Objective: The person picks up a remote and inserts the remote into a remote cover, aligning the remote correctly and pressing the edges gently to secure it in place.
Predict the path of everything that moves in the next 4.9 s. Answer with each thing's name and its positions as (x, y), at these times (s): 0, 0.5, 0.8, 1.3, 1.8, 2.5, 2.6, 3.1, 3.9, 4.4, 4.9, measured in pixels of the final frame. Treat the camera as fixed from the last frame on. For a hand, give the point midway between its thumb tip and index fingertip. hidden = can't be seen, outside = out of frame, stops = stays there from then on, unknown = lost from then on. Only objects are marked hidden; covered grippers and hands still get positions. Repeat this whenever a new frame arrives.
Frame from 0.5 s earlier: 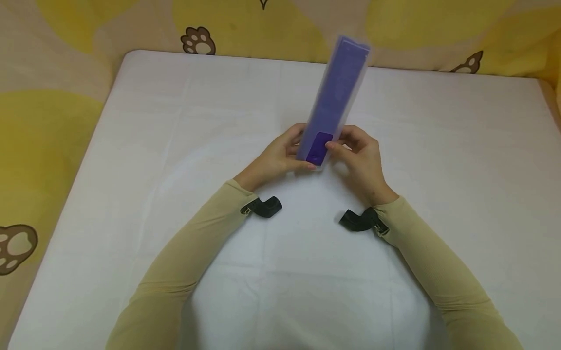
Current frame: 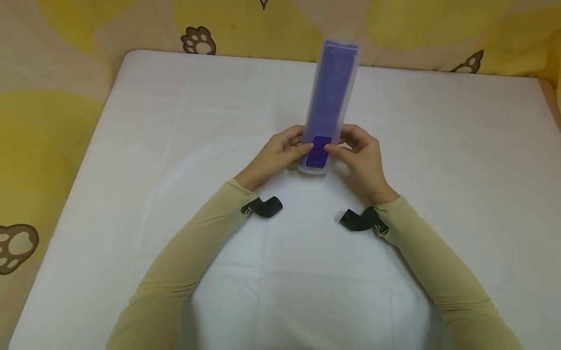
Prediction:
remote in translucent cover: (329, 109) (329, 110) (325, 112) (328, 117) (327, 120) (327, 121) (328, 122) (326, 126) (327, 128) (324, 126) (321, 126)

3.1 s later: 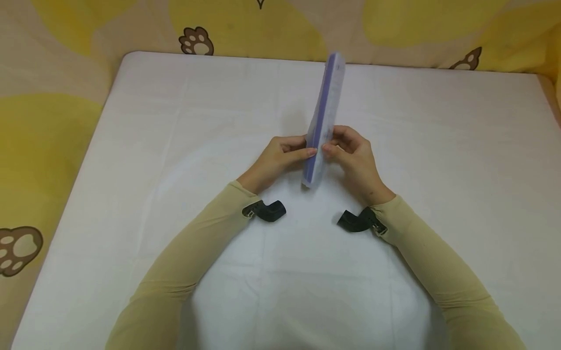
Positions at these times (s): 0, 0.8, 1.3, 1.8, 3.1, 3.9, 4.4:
remote in translucent cover: (323, 122) (325, 124) (322, 121) (319, 121) (312, 134) (310, 136) hidden
left hand: (314, 143) (312, 141) (308, 138) (308, 136) (304, 139) (300, 142) unknown

